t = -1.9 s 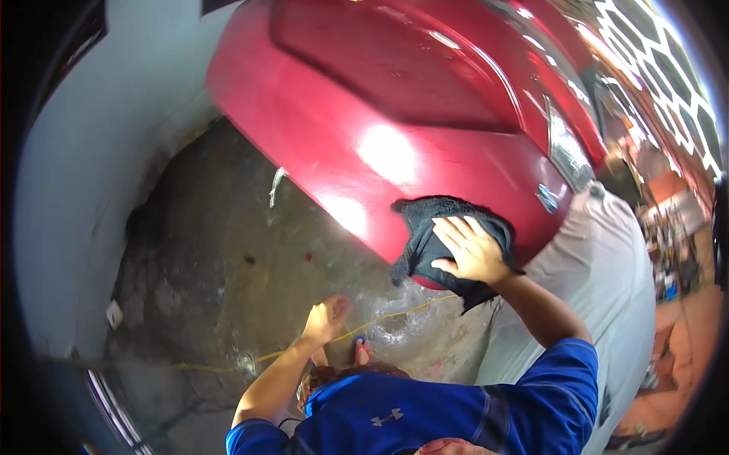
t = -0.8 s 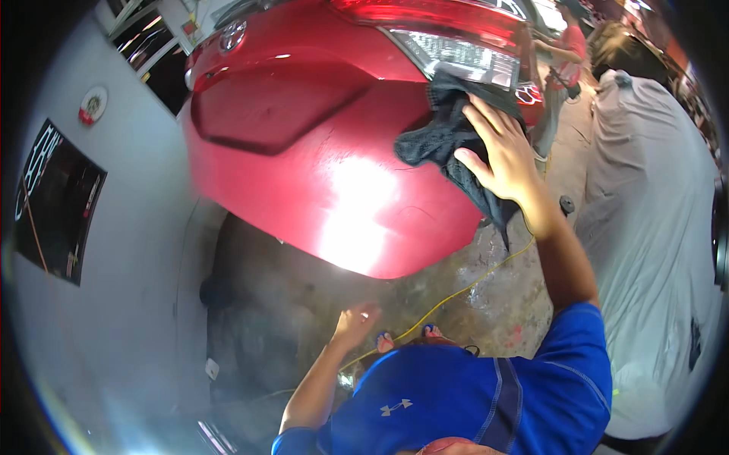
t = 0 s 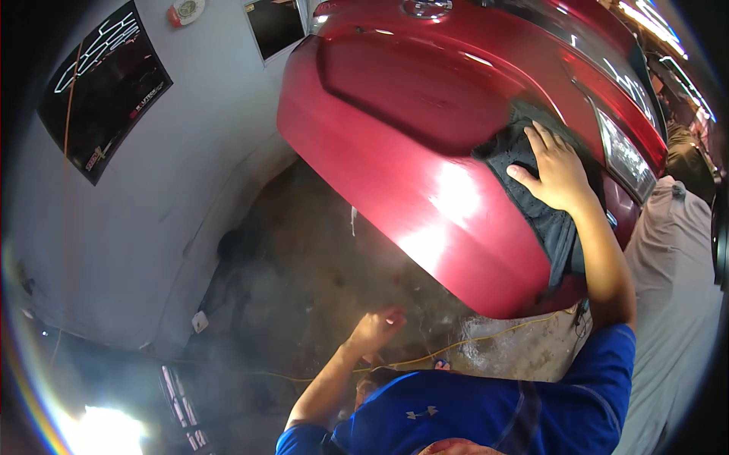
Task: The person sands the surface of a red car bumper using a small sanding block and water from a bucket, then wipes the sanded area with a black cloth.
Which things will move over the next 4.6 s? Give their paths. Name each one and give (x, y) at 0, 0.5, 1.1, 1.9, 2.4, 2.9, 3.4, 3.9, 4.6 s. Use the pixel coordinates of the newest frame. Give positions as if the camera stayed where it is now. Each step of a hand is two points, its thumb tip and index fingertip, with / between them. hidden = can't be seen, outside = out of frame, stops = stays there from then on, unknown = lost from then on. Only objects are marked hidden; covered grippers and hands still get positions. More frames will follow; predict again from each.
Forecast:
black cloth: (538, 188) (445, 124) (389, 93) (344, 70) (332, 150) (364, 165) (504, 306) (325, 148) (419, 205)
left hand: (402, 324)/(402, 311) (328, 307)/(327, 300) (317, 276)/(318, 271) (275, 227)/(278, 224) (272, 230)/(276, 229) (261, 219)/(259, 220) (256, 217)/(255, 219) (295, 189)/(304, 187) (240, 210)/(240, 212)
right hand: (512, 173)/(534, 129) (413, 108)/(431, 74) (357, 86)/(376, 62) (317, 65)/(331, 45) (312, 161)/(312, 148) (341, 163)/(365, 154) (509, 271)/(520, 290) (297, 140)/(308, 138) (413, 174)/(430, 184)

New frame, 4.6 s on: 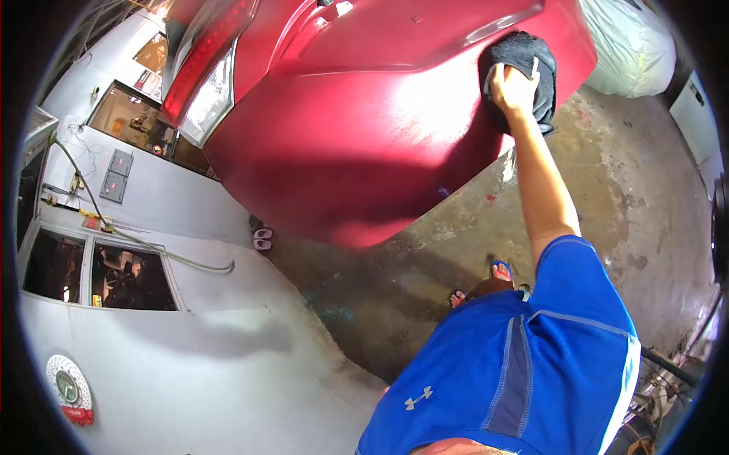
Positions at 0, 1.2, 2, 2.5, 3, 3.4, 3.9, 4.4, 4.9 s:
black cloth: (521, 77) (541, 42) (538, 62) (546, 95) (626, 166) (652, 169) (607, 60) outside outside
left hand: (392, 385)/(393, 386) (421, 317)/(416, 319) (594, 311)/(590, 317) (630, 239)/(625, 248) (659, 205)/(648, 215) (653, 171)/(646, 173) (619, 131)/(609, 137) (608, 101)/(600, 100) (569, 22)/outside
right hand: (483, 78)/(491, 70) (538, 45)/(530, 20) (539, 79)/(528, 51) (559, 111)/(550, 112) (636, 170)/(623, 168) (657, 163)/(647, 154) (605, 62)/(598, 53) outside outside

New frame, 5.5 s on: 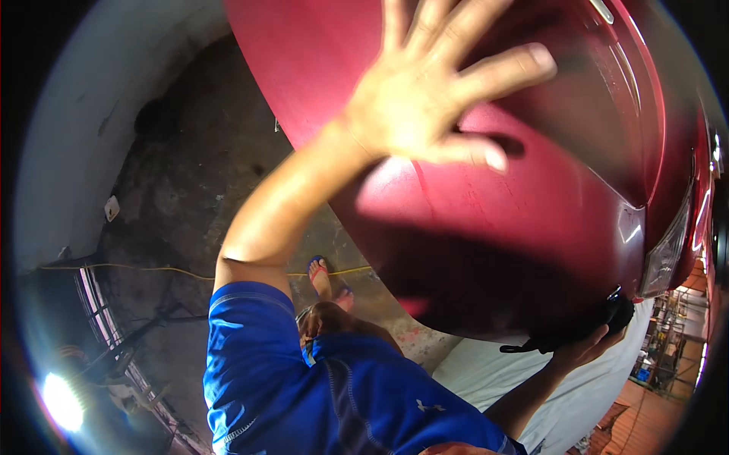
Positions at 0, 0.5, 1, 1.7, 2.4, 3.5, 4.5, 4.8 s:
black cloth: (587, 322) (589, 319) (594, 322) (588, 339) (595, 337) (587, 315) (599, 297) (585, 301)
left hand: (507, 171)/(548, 67) (254, 147)/(226, 135) (391, 340)/(392, 339) (455, 55)/outside (475, 269)/(554, 238) (536, 351)/(608, 321) (457, 5)/outside (549, 278)/(585, 198)
right hand: (611, 329)/(629, 310) (615, 323)/(631, 306) (618, 329)/(633, 313) (614, 345)/(627, 325) (621, 340)/(633, 320) (615, 318)/(630, 302) (614, 299)/(632, 285) (614, 295)/(631, 285)

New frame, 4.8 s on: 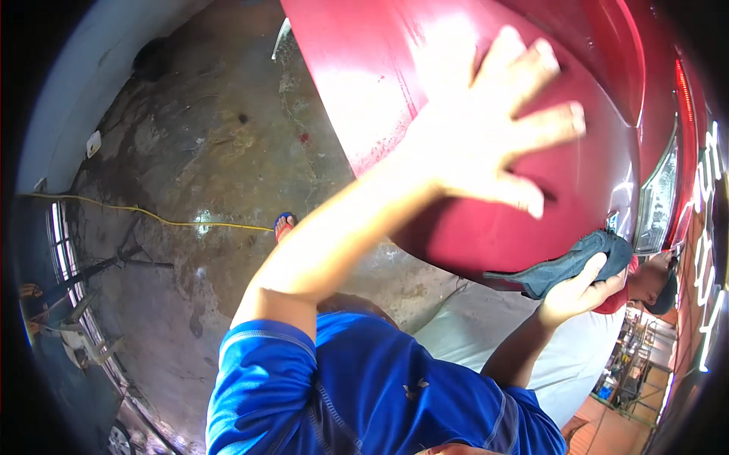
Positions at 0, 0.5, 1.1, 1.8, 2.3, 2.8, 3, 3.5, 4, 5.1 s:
black cloth: (573, 264) (576, 246) (571, 250) (579, 241) (563, 255) (489, 259) (285, 248) (157, 251) (167, 200) (117, 167)
left hand: (541, 208)/(575, 123) outside (476, 351)/(529, 320) (529, 329)/(561, 256) (345, 300)/(343, 278) (341, 300)/(335, 257) (322, 270)/(322, 213) (156, 256)/(151, 242) (166, 213)/(155, 189) (115, 182)/(116, 167)
right hand: (604, 256)/(620, 252) (595, 238)/(619, 238) (598, 249)/(613, 240) (581, 245)/(604, 242) (582, 247)/(604, 246) (480, 267)/(502, 250) (304, 282)/(312, 247) (421, 115)/(420, 146) (345, 40)/(357, 74) (488, 144)/(448, 162)

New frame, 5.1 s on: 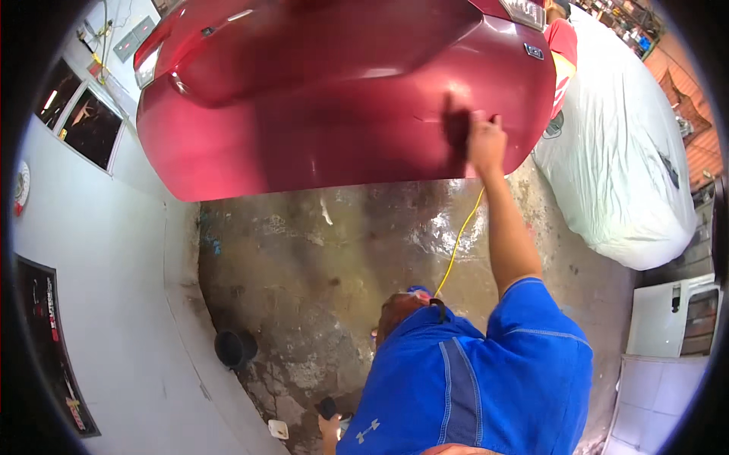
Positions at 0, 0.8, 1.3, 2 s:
black cloth: (327, 408) (291, 371) (289, 386) (282, 396)
left hand: (340, 414)/(325, 410) (291, 367)/(295, 373) (291, 385)/(289, 389) (285, 399)/(279, 395)
right hand: (467, 114)/(463, 140) (241, 337)/(250, 330) (266, 341)/(270, 334) (274, 345)/(276, 341)

